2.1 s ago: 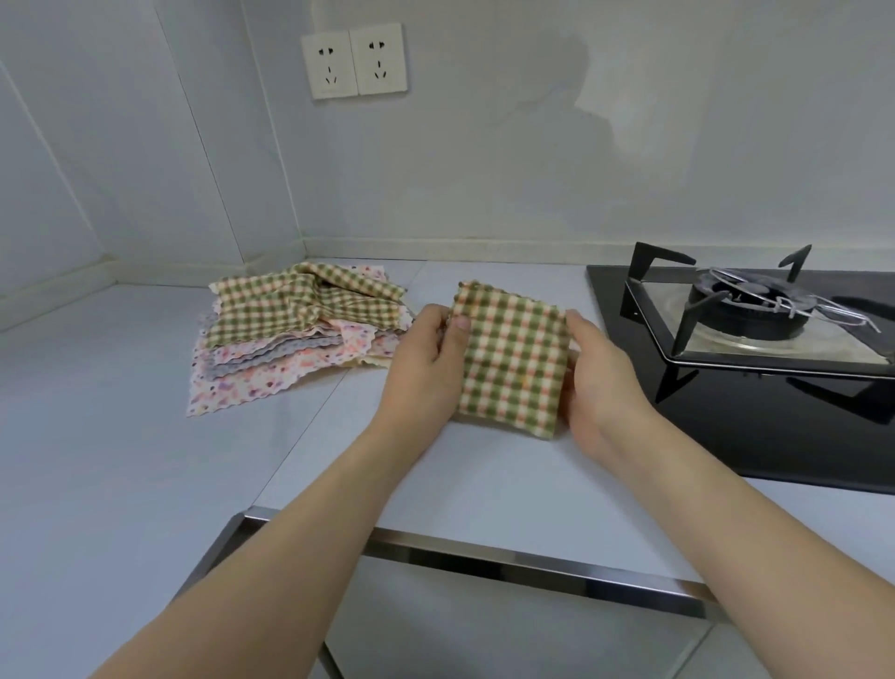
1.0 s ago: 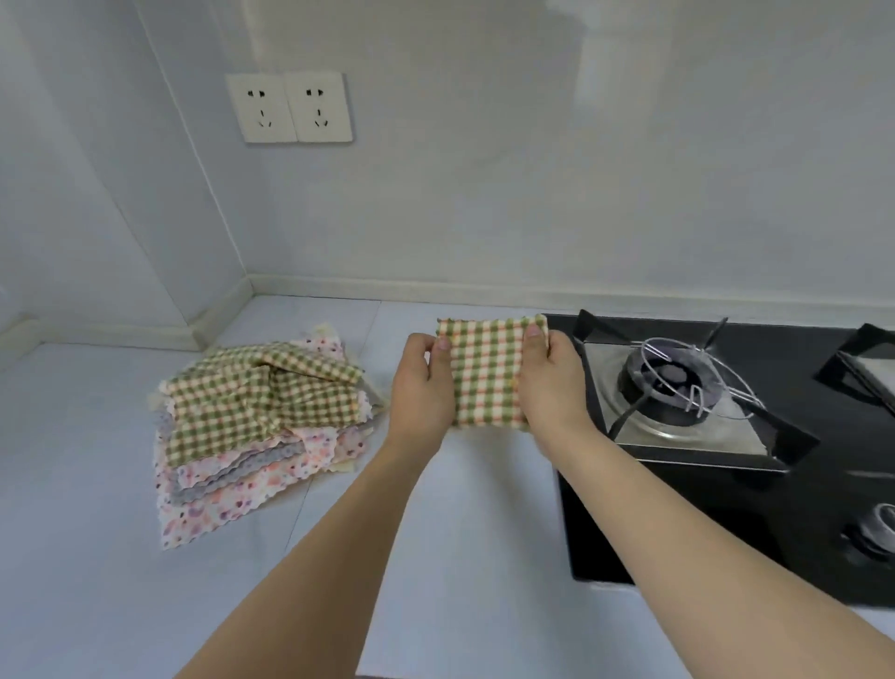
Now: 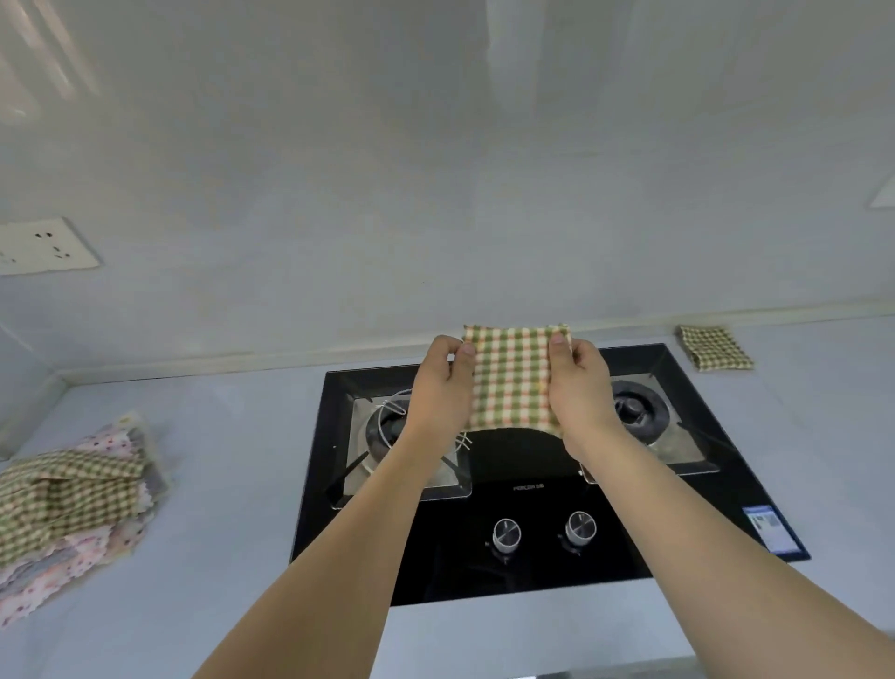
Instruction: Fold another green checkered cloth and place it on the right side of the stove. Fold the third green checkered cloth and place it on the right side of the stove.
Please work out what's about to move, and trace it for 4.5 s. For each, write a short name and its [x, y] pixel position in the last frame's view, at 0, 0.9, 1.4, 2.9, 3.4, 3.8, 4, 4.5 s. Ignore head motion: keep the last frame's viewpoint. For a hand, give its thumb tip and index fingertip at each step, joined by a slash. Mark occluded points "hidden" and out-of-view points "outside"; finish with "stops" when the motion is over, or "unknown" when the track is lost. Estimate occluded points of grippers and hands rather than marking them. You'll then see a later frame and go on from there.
green checkered cloth: [510, 378] [785, 311] [758, 324] [701, 329] hidden hidden hidden hidden
left hand: [467, 340]/[473, 358] [700, 319]/[702, 327] [687, 327]/[691, 336] [401, 340]/[390, 315] [210, 366]/[211, 346] [53, 440]/[71, 422] [4, 487]/[40, 476] [68, 536]/[78, 521]
right hand: [562, 331]/[546, 345] [784, 310]/[765, 318] [764, 328]/[752, 338] [464, 331]/[461, 298] [266, 349]/[272, 313] [132, 408]/[136, 378] [93, 453]/[96, 444] [103, 523]/[109, 514]

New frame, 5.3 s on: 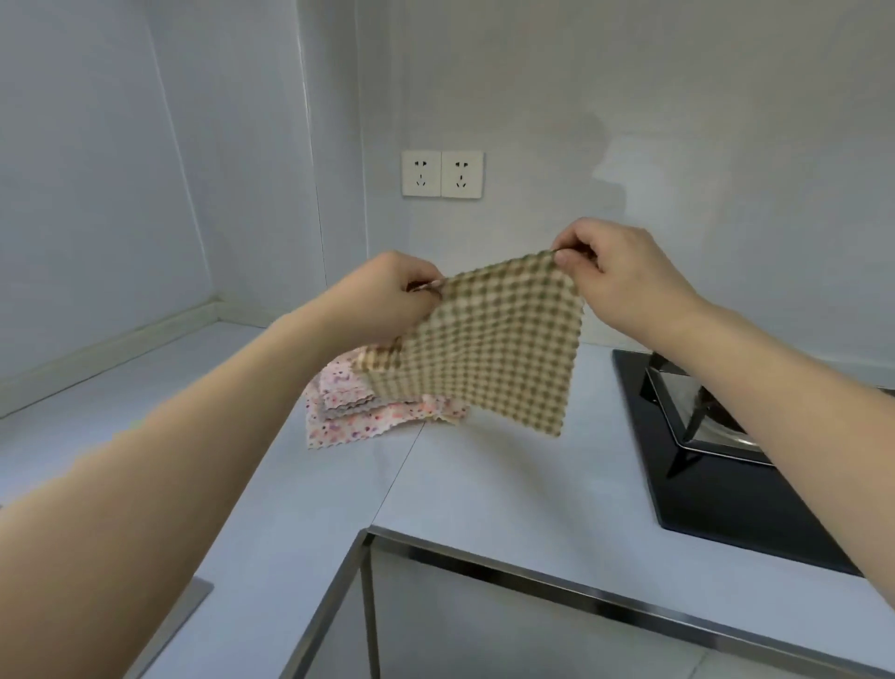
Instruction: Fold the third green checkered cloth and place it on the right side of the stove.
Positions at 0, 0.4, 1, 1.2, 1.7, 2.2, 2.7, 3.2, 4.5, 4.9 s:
green checkered cloth: [489, 340] [521, 425] [519, 449] [514, 448] [518, 448] [520, 455] [530, 460] [533, 445] [546, 462] [543, 470]
left hand: [438, 291]/[427, 314] [472, 323]/[453, 332] [445, 443]/[467, 439] [451, 465]/[461, 454] [461, 455]/[462, 460] [434, 453]/[463, 454] [459, 463]/[459, 462] [452, 412]/[444, 421] [456, 419]/[441, 426] [455, 432]/[441, 436]
right hand: [560, 252]/[549, 257] [635, 294]/[615, 299] [596, 450]/[580, 455] [592, 480]/[579, 473] [577, 478]/[577, 456] [590, 465]/[588, 463] [613, 450]/[607, 453] [631, 420]/[633, 422] [663, 413]/[651, 413] [657, 424]/[644, 424]

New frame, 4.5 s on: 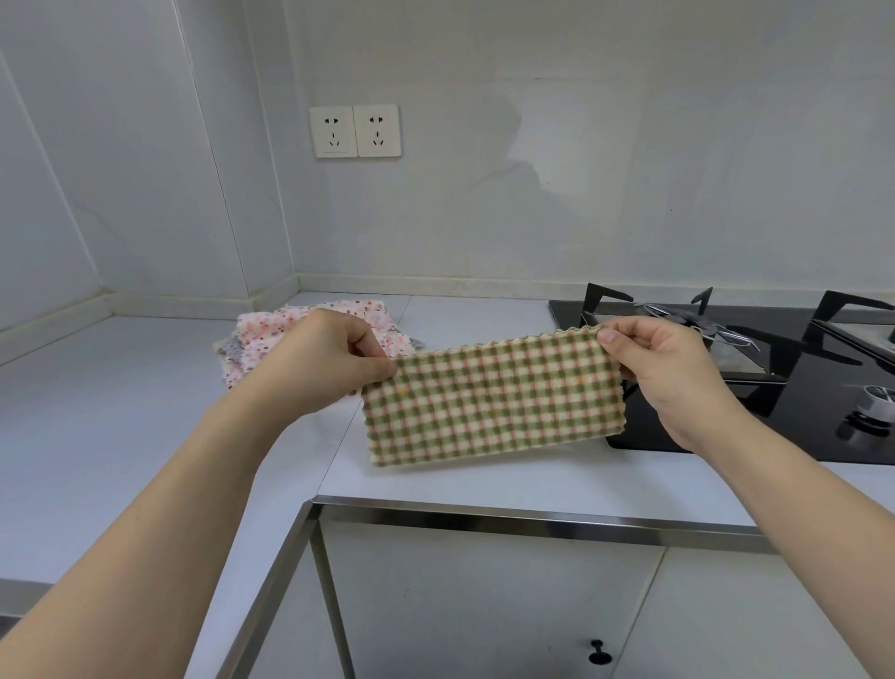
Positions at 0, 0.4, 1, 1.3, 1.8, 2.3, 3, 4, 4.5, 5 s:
green checkered cloth: [495, 399] [493, 408] [488, 418] [468, 416] [458, 421] [462, 416] [489, 406] [451, 434] [455, 428] [474, 420]
left hand: [396, 365]/[380, 373] [397, 381]/[382, 385] [402, 398]/[389, 391] [387, 400]/[392, 386] [388, 401]/[389, 393] [416, 377]/[431, 364] [496, 415]/[475, 382] [365, 512]/[375, 458] [420, 386]/[415, 398] [445, 372]/[440, 377]
right hand: [602, 330]/[591, 331] [597, 345]/[585, 347] [562, 351]/[557, 359] [536, 359]/[530, 364] [467, 392]/[484, 375] [475, 386]/[485, 367] [516, 389]/[514, 364] [431, 503]/[449, 504] [498, 400]/[504, 421] [516, 391]/[522, 405]

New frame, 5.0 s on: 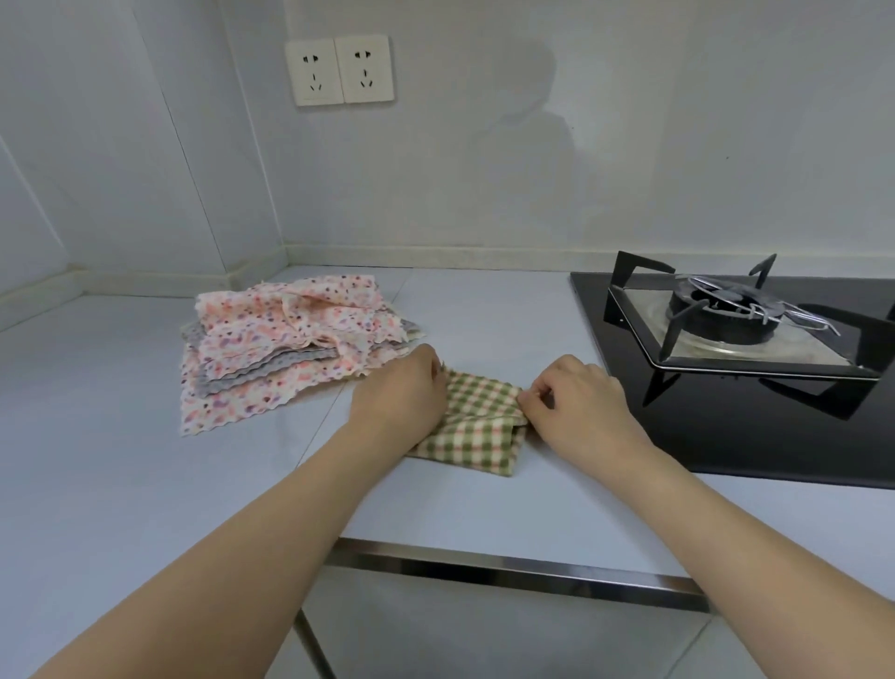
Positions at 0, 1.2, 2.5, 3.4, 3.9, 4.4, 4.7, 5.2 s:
green checkered cloth: [473, 423] [479, 410] [486, 431] [532, 369] [539, 192] [841, 12] outside outside
left hand: [438, 363]/[432, 369] [503, 456]/[454, 407] [484, 400]/[434, 375] [475, 291]/[478, 314] [487, 170]/[493, 189] [736, 22]/[739, 46] outside outside
right hand: [525, 387]/[532, 404] [520, 390]/[530, 407] [523, 379]/[524, 389] [593, 298]/[571, 324] [582, 165]/[567, 199] [880, 19]/[842, 82] outside outside

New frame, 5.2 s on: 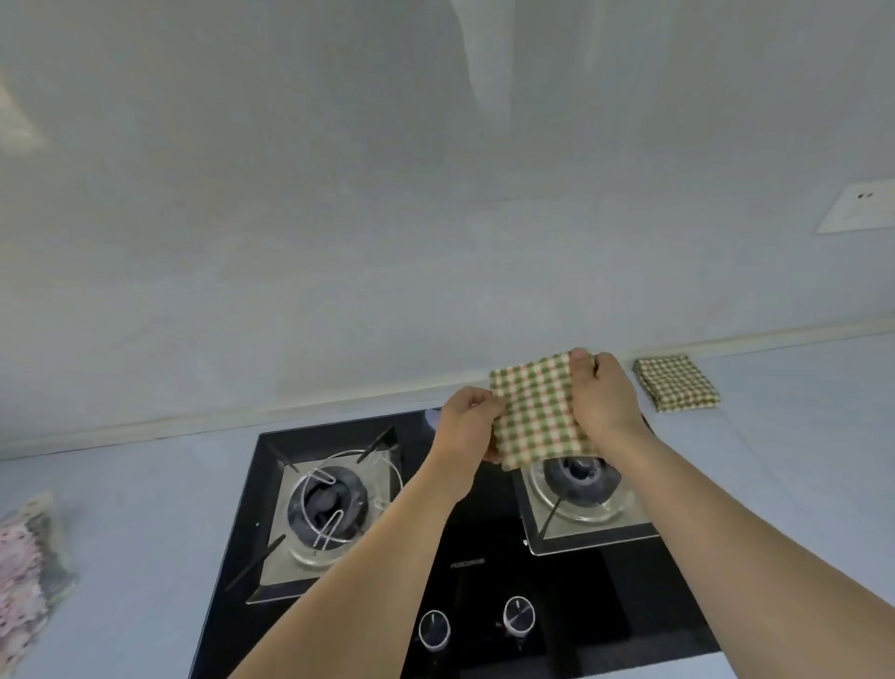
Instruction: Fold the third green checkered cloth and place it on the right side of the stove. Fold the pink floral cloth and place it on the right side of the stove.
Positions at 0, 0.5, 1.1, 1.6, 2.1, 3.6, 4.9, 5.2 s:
green checkered cloth: [540, 410] [700, 376] [690, 370] [708, 358] [712, 375] hidden hidden hidden
pink floral cloth: [17, 571] [17, 571] [17, 571] [17, 571] [17, 571] [17, 571] outside outside
left hand: [500, 401]/[500, 407] [647, 365]/[647, 370] [647, 363]/[651, 364] [658, 364]/[648, 368] [563, 380]/[549, 359] outside outside outside
right hand: [582, 343]/[573, 367] [721, 373]/[706, 380] [711, 370]/[694, 368] [715, 365]/[700, 346] [622, 375]/[614, 340] [53, 533]/[64, 492] outside outside

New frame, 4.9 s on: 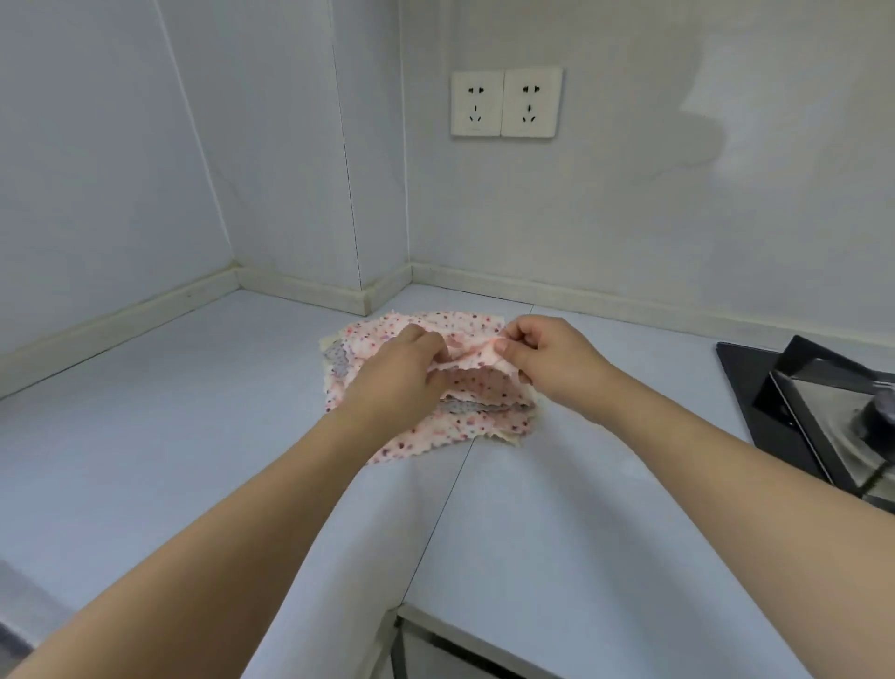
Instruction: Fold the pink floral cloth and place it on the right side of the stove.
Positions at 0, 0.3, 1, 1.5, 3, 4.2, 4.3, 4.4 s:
pink floral cloth: [454, 350] [474, 377] [679, 601] [639, 541] [654, 590] [738, 616] [758, 603] [742, 606]
left hand: [446, 366]/[446, 358] [421, 280]/[433, 293] [564, 351]/[561, 368] [545, 531]/[560, 527] [527, 513]/[554, 531] [538, 451]/[543, 464] [536, 418]/[545, 420] [540, 416]/[543, 414]
right hand: [497, 342]/[499, 355] [543, 360]/[542, 333] [852, 387]/[813, 380] [730, 543]/[698, 506] [732, 564]/[736, 557] outside/[883, 493] outside outside

